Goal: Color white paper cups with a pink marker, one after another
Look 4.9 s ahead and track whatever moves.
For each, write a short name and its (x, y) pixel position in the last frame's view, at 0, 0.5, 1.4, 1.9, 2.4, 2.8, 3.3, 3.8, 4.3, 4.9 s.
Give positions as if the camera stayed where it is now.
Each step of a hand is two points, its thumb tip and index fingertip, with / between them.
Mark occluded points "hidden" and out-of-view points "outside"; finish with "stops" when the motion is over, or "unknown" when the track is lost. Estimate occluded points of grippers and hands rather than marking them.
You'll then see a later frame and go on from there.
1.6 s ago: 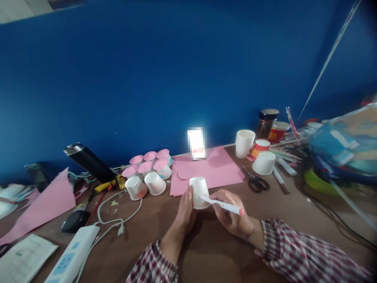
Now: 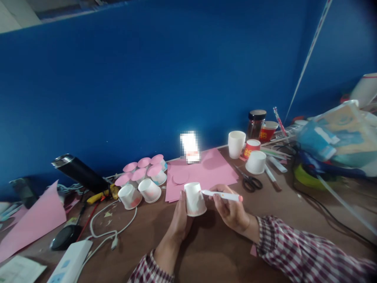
pink marker with white barrel: hidden (222, 195) (223, 195) (223, 194) (222, 195) (221, 206) (220, 207) (219, 207) (218, 202) (218, 199)

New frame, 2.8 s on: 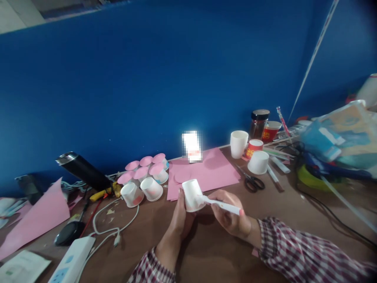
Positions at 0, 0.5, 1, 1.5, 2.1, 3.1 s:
pink marker with white barrel: (223, 205) (222, 207) (221, 206) (220, 202) (220, 198) (221, 198)

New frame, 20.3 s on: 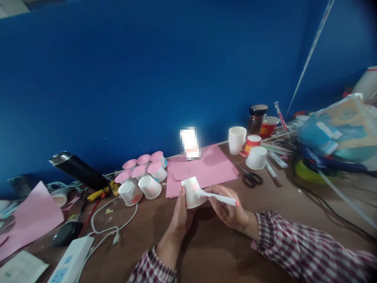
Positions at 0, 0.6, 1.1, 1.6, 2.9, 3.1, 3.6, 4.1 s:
pink marker with white barrel: (219, 197) (219, 198) (219, 196) (222, 191) (215, 185) stops
left hand: (183, 184)/(198, 184) (183, 184)/(197, 184) (183, 184)/(197, 184) (183, 184)/(199, 184) (193, 191)/(192, 181) (193, 191)/(193, 182) (203, 196)/(189, 183) (209, 204)/(191, 186)
right hand: (212, 197)/(205, 196) (211, 196)/(205, 196) (211, 195)/(205, 196) (213, 191)/(208, 190) (208, 189)/(206, 180) (208, 189)/(205, 181) (210, 187)/(205, 180) (211, 187)/(206, 180)

